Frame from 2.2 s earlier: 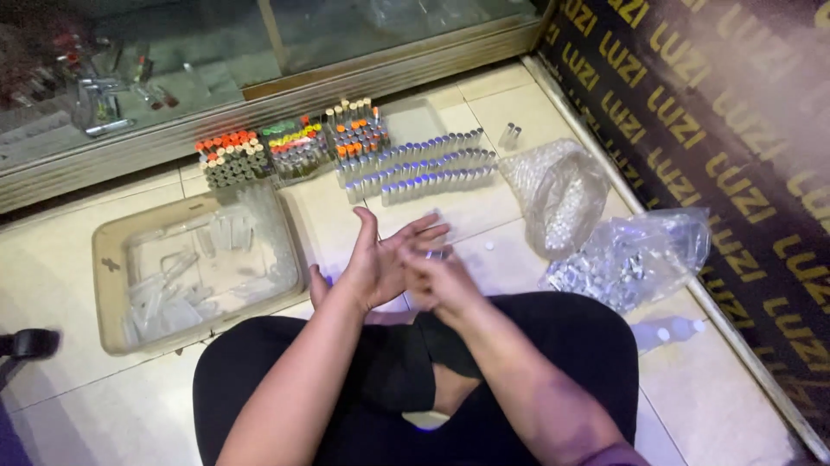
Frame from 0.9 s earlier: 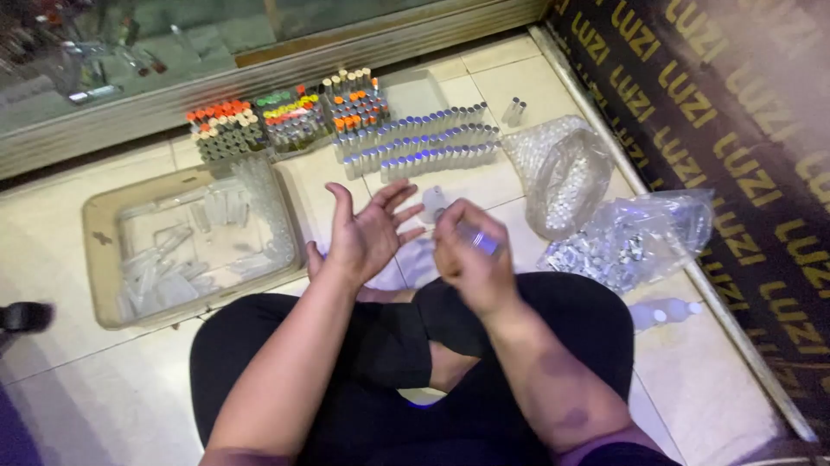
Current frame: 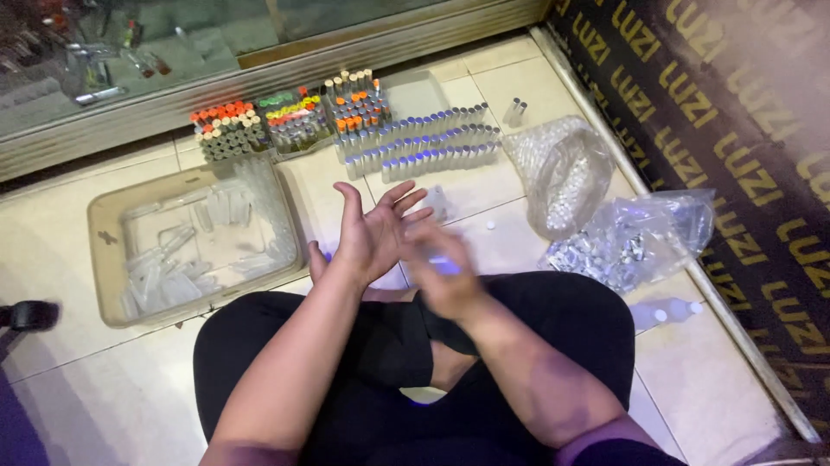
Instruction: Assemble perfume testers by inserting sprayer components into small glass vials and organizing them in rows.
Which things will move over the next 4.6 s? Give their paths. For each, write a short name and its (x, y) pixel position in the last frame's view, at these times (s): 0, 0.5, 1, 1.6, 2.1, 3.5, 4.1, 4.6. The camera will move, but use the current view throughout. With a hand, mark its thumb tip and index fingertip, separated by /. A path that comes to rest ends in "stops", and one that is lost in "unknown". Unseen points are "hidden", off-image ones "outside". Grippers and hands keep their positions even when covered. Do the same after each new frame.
glass vial with silver cap: (441, 263) (458, 238) (439, 237) (457, 232) (437, 241) (438, 235) (433, 262) (412, 265)
left hand: (337, 192)/(420, 189) (341, 197)/(422, 199) (345, 202)/(433, 204) (336, 196)/(419, 194) (344, 194)/(429, 194) (421, 239)/(424, 239) (429, 265)/(435, 252) (422, 270)/(422, 252)
right hand: (418, 245)/(421, 256) (414, 234)/(409, 232) (409, 236)/(413, 249) (418, 230)/(420, 242) (411, 235)/(415, 254) (433, 232)/(434, 229) (447, 261)/(450, 246) (434, 264)/(439, 252)

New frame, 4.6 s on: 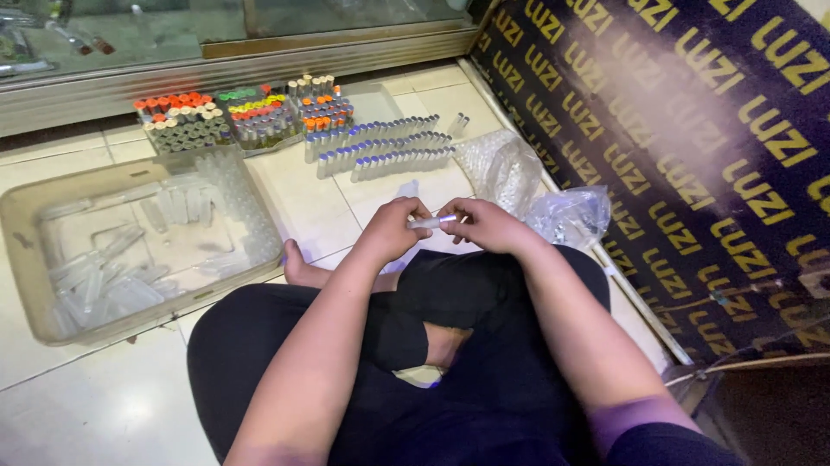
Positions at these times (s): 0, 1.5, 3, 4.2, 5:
glass vial with silver cap: (432, 223) (384, 159) (351, 174) stops
left hand: (429, 233)/(427, 218) (358, 199)/(341, 194) (312, 216)/(321, 221) (94, 297)/(72, 302) (308, 201)/(289, 192)
right hand: (442, 226)/(441, 219) (391, 160)/(387, 155) (387, 221)/(388, 225) (379, 259)/(376, 259) (418, 231)/(420, 231)

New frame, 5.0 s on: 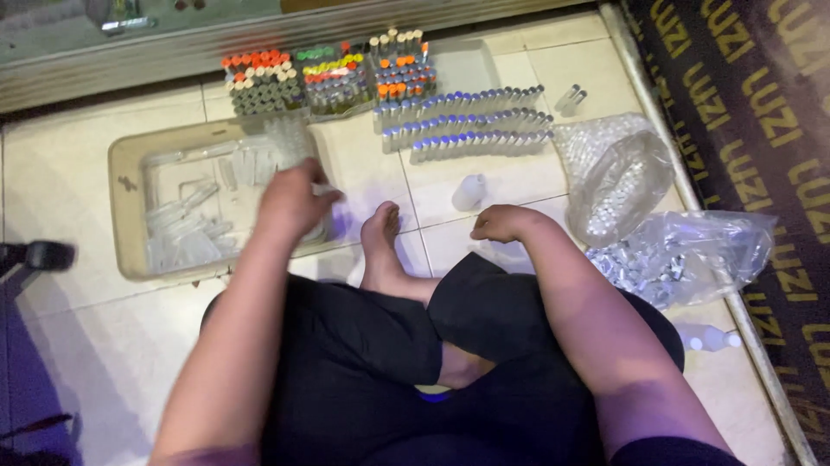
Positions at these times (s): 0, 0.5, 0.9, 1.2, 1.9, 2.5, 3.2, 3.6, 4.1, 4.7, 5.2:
white plastic squeeze bottle: (468, 193) (468, 193) (472, 186) (461, 171) (438, 173) stops
left hand: (336, 197)/(321, 183) (403, 199)/(395, 190) (409, 196)/(406, 189) (413, 194)/(405, 183) (419, 187)/(417, 192) (419, 186)/(414, 195) stops
right hand: (472, 235)/(478, 232) (461, 208)/(482, 164) (458, 198)/(469, 172) (445, 191)/(455, 154) (434, 190)/(433, 147) (436, 182)/(431, 145) (440, 178)/(429, 145) stops

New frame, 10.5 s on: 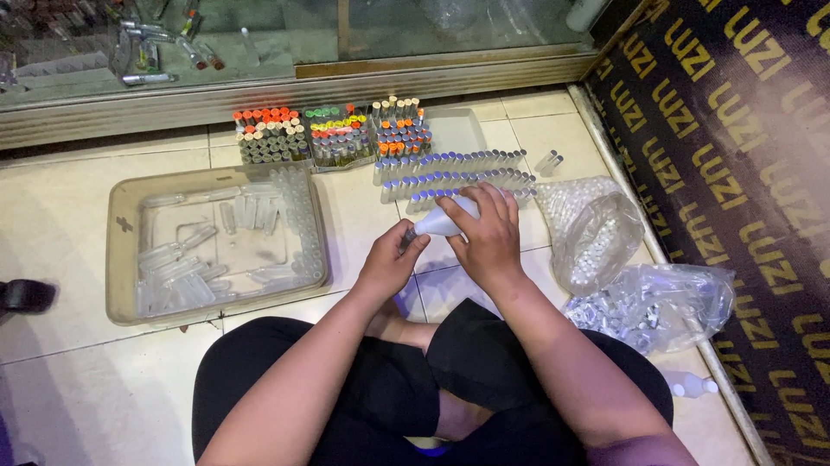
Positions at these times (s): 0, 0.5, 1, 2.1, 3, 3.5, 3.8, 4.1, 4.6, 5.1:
clear glass vial: (407, 238) (408, 240) (407, 240) (401, 235) (401, 238) (421, 241) (413, 241) (405, 241) (410, 248) (418, 254)
white plastic squeeze bottle: (444, 217) (444, 220) (443, 218) (466, 240) (458, 249) stops
small white vial insert: hidden hidden hidden hidden hidden hidden hidden (620, 254) (447, 233) (429, 241)
left hand: (429, 236)/(421, 246) (429, 236)/(421, 247) (428, 236)/(421, 247) (413, 235)/(416, 238) (414, 236)/(415, 239) (431, 243)/(429, 245) (425, 242)/(427, 243) (421, 243)/(424, 237) (428, 248)/(429, 245) (437, 255)/(431, 257)
right hand: (451, 226)/(437, 201) (451, 226)/(438, 201) (450, 225)/(437, 201) (451, 251)/(464, 225) (567, 270)/(568, 270) (586, 270)/(584, 263) (583, 267)/(585, 268) (615, 256)/(622, 252) (451, 233)/(444, 224) (434, 241)/(434, 240)

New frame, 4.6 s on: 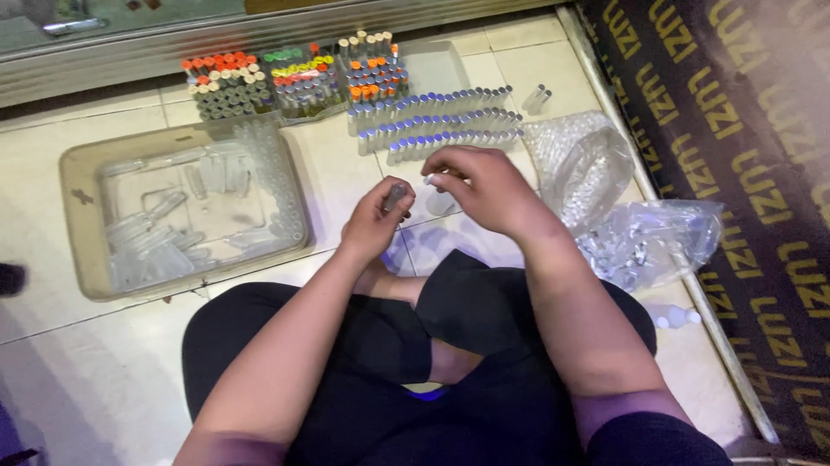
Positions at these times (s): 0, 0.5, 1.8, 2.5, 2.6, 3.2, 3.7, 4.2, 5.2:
clear glass vial: (393, 198) (402, 203) (403, 227) (415, 222) (414, 222) (413, 217) (414, 217) (464, 240) (453, 238)
small white vial insert: (429, 179) (412, 188) hidden (433, 212) (429, 213) (426, 209) (449, 222) (470, 234) (459, 232)
left hand: (412, 196)/(413, 193) (422, 203)/(416, 206) (417, 231)/(412, 228) (420, 228)/(423, 231) (420, 228)/(423, 233) (417, 222)/(417, 219) (426, 221)/(428, 211) (476, 252)/(475, 237) (467, 248)/(463, 233)
right hand: (434, 178)/(425, 168) (417, 189)/(418, 188) (417, 225)/(422, 214) (433, 214)/(435, 211) (432, 216)/(436, 212) (428, 217)/(431, 207) (553, 282)/(551, 275) (649, 259)/(654, 263) (641, 244)/(639, 245)

